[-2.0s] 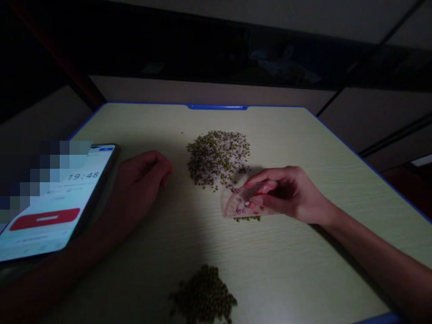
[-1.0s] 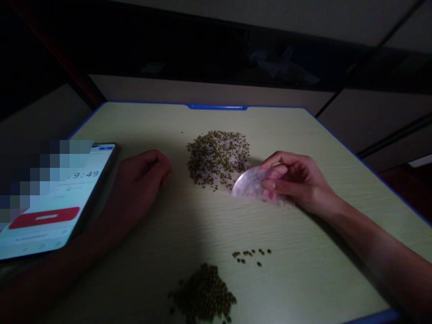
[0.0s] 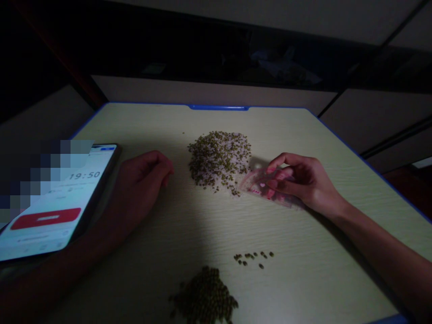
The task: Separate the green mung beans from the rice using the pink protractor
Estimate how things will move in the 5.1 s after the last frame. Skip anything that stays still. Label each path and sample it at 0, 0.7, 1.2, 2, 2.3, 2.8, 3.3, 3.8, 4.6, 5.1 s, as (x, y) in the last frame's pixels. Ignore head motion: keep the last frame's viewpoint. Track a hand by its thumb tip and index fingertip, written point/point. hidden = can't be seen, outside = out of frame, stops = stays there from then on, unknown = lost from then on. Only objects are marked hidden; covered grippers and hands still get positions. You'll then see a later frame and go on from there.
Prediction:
pink protractor: (267, 188) (267, 190) (268, 190) (266, 180) (261, 174) (262, 181) (261, 186) (262, 189) (260, 184) (259, 184)
right hand: (268, 185)/(271, 176) (269, 189)/(273, 180) (268, 188)/(273, 179) (268, 180)/(271, 169) (259, 175)/(257, 166) (264, 182)/(255, 171) (268, 189)/(258, 177) (265, 193)/(255, 180) (264, 186)/(254, 174) (261, 184)/(250, 173)

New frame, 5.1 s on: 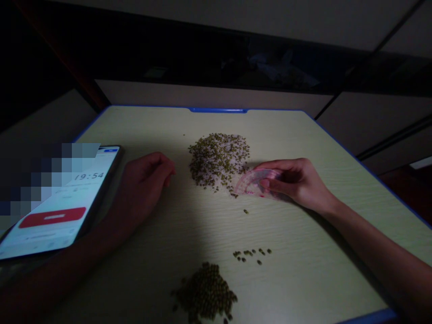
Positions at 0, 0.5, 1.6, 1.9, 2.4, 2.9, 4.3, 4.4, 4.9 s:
pink protractor: (257, 184) (259, 189) (239, 213) (257, 197) (260, 195) (264, 189) (264, 186) stops
right hand: (259, 184)/(249, 173) (262, 191)/(253, 179) (247, 214)/(234, 204) (260, 199)/(248, 187) (264, 195)/(252, 180) (264, 187)/(253, 175) (264, 182)/(254, 172) (262, 181)/(254, 170) (260, 183)/(249, 171)

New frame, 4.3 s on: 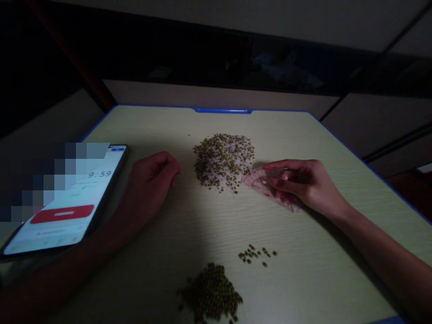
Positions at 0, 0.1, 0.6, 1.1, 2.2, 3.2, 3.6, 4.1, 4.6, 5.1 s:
pink protractor: (269, 187) (269, 186) (266, 186) (264, 188) (263, 189) (255, 196) (254, 198) (239, 202) (230, 228) (257, 200)
right hand: (269, 183)/(259, 173) (267, 182)/(259, 171) (265, 184)/(254, 172) (266, 189)/(253, 176) (264, 188)/(252, 175) (260, 198)/(245, 187) (256, 197)/(244, 188) (242, 201)/(229, 191) (239, 228)/(221, 221) (258, 199)/(245, 186)

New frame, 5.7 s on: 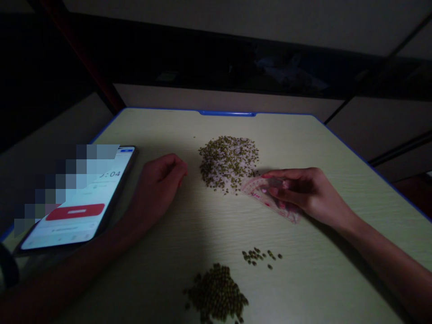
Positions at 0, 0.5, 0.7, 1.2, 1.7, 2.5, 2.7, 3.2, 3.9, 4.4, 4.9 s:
pink protractor: (269, 197) (267, 195) (266, 197) (264, 195) (261, 198) (254, 204) (260, 199) (270, 193) (266, 190) (265, 193) (258, 199)
right hand: (269, 192)/(256, 179) (267, 191)/(254, 178) (267, 193)/(254, 182) (266, 194)/(252, 181) (263, 197)/(250, 186) (256, 201)/(242, 189) (262, 196)/(250, 182) (268, 188)/(259, 176) (264, 184)/(254, 172) (264, 190)/(253, 177) (259, 199)/(245, 188)

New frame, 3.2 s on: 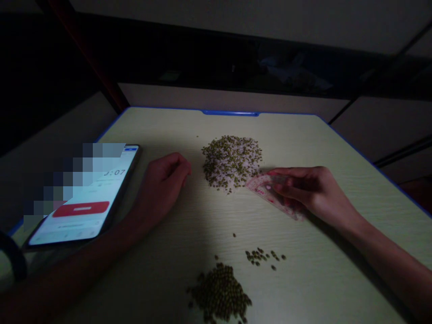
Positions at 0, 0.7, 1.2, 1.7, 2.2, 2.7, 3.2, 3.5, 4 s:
pink protractor: (273, 193) (269, 190) (268, 193) (261, 198) (241, 227) (261, 199) (268, 192) (265, 193) (264, 195)
right hand: (271, 187)/(262, 175) (267, 184)/(257, 172) (267, 190)/(256, 177) (263, 198)/(248, 188) (247, 229)/(229, 216) (261, 195)/(249, 182) (266, 186)/(256, 174) (264, 188)/(253, 176) (264, 193)/(251, 181)

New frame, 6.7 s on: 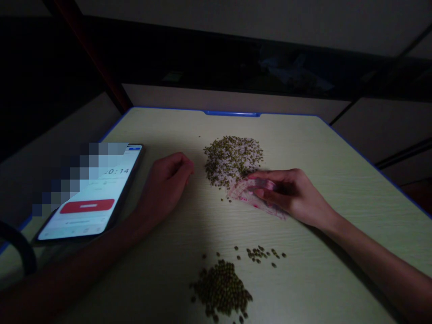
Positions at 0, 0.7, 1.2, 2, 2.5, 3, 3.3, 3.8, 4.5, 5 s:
pink protractor: (255, 197) (233, 214) (232, 225) (266, 193) (266, 188) (265, 190) (264, 188) (263, 190) (259, 194) (252, 195)
right hand: (255, 193)/(243, 183) (238, 211)/(223, 199) (239, 224)/(222, 212) (268, 189)/(258, 175) (264, 183)/(256, 170) (264, 185)/(254, 174) (263, 183)/(254, 172) (262, 186)/(251, 174) (259, 190)/(247, 179) (251, 191)/(240, 181)

